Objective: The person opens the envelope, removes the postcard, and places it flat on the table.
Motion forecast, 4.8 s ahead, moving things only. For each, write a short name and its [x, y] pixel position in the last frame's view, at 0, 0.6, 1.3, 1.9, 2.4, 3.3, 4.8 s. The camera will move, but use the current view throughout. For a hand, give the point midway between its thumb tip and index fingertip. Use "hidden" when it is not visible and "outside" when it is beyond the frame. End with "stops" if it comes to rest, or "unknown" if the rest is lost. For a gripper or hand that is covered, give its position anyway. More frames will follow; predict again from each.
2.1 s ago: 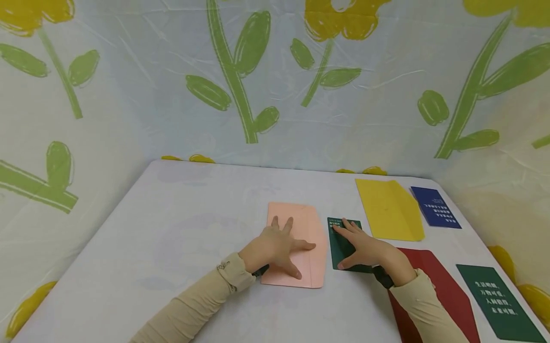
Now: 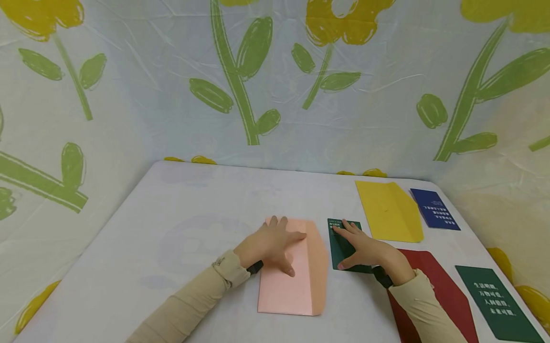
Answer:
pink envelope: [292, 265] [291, 272] [291, 267] [289, 248] [287, 230] [281, 207] [239, 196]
dark green postcard with small text: [349, 245] [349, 245] [349, 245] [348, 241] [342, 229] [337, 214] hidden
left hand: [302, 256] [304, 265] [310, 287] [305, 266] [302, 246] [294, 222] [249, 208]
right hand: [336, 249] [336, 248] [336, 248] [335, 244] [332, 232] [327, 216] unknown

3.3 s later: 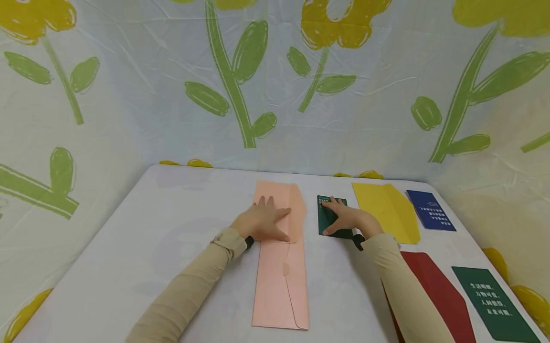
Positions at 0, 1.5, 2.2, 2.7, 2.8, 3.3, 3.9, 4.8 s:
pink envelope: [278, 210] [236, 199] [209, 202] [195, 204] [193, 205] [180, 203] [170, 202] [167, 201]
dark green postcard with small text: [334, 216] hidden hidden [280, 200] [278, 200] [269, 200] [251, 203] [224, 208]
left hand: [291, 224] [246, 211] [219, 212] [208, 209] [206, 209] [190, 213] [180, 212] [178, 212]

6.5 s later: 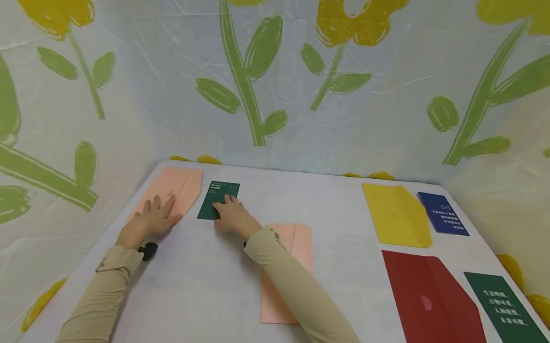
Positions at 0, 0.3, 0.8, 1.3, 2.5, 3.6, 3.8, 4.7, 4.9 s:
left hand: [175, 207] [176, 207] [180, 203] [207, 196] [295, 282] unknown
right hand: [213, 212] [214, 212] [215, 208] [239, 194] [306, 270] unknown

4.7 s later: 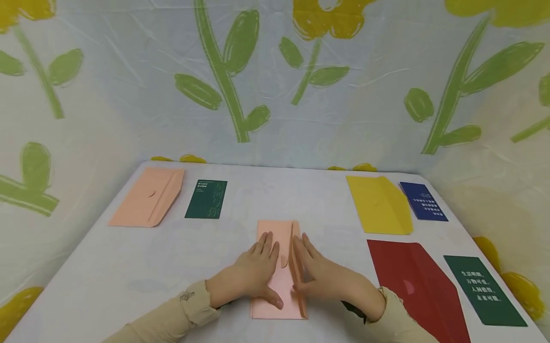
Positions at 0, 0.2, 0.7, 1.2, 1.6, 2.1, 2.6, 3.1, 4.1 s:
left hand: [282, 276] [285, 277] [287, 278] [286, 278] [292, 270] [301, 261] stops
right hand: [294, 262] [302, 262] [308, 269] [305, 269] stops

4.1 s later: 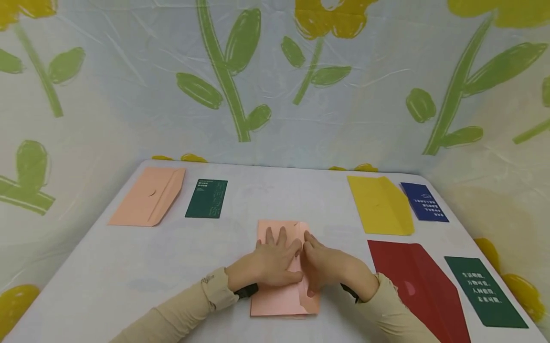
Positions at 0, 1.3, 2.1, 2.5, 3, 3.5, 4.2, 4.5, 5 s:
dark green postcard with large text: hidden hidden [299, 256] [305, 260] [310, 262] stops
left hand: [302, 262] [301, 267] [302, 270] [302, 273] [301, 279] stops
right hand: [304, 271] [298, 269] [301, 268] [305, 269] [310, 262] [308, 240] [313, 246] stops

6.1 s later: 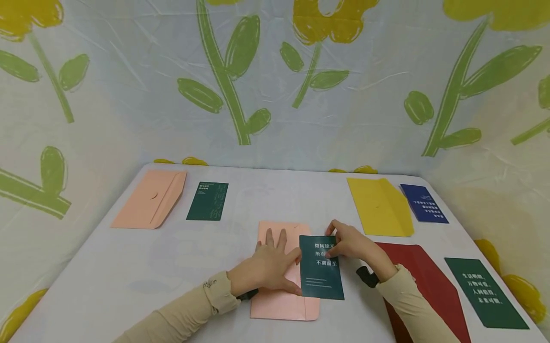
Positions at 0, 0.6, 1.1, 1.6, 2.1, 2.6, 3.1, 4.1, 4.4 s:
pink envelope: [284, 270] [284, 270] [285, 270] [284, 270] [285, 271] [285, 278] stops
dark green postcard with large text: [321, 267] [341, 270] [346, 271] [346, 271] [346, 271] [345, 274] stops
left hand: [299, 281] [298, 281] [301, 275] [297, 267] [298, 267] [297, 273] [297, 276] [301, 301] [299, 303]
right hand: [327, 248] [347, 251] [352, 253] [334, 268] [333, 270] [331, 275] [332, 279] [331, 279] [330, 285]

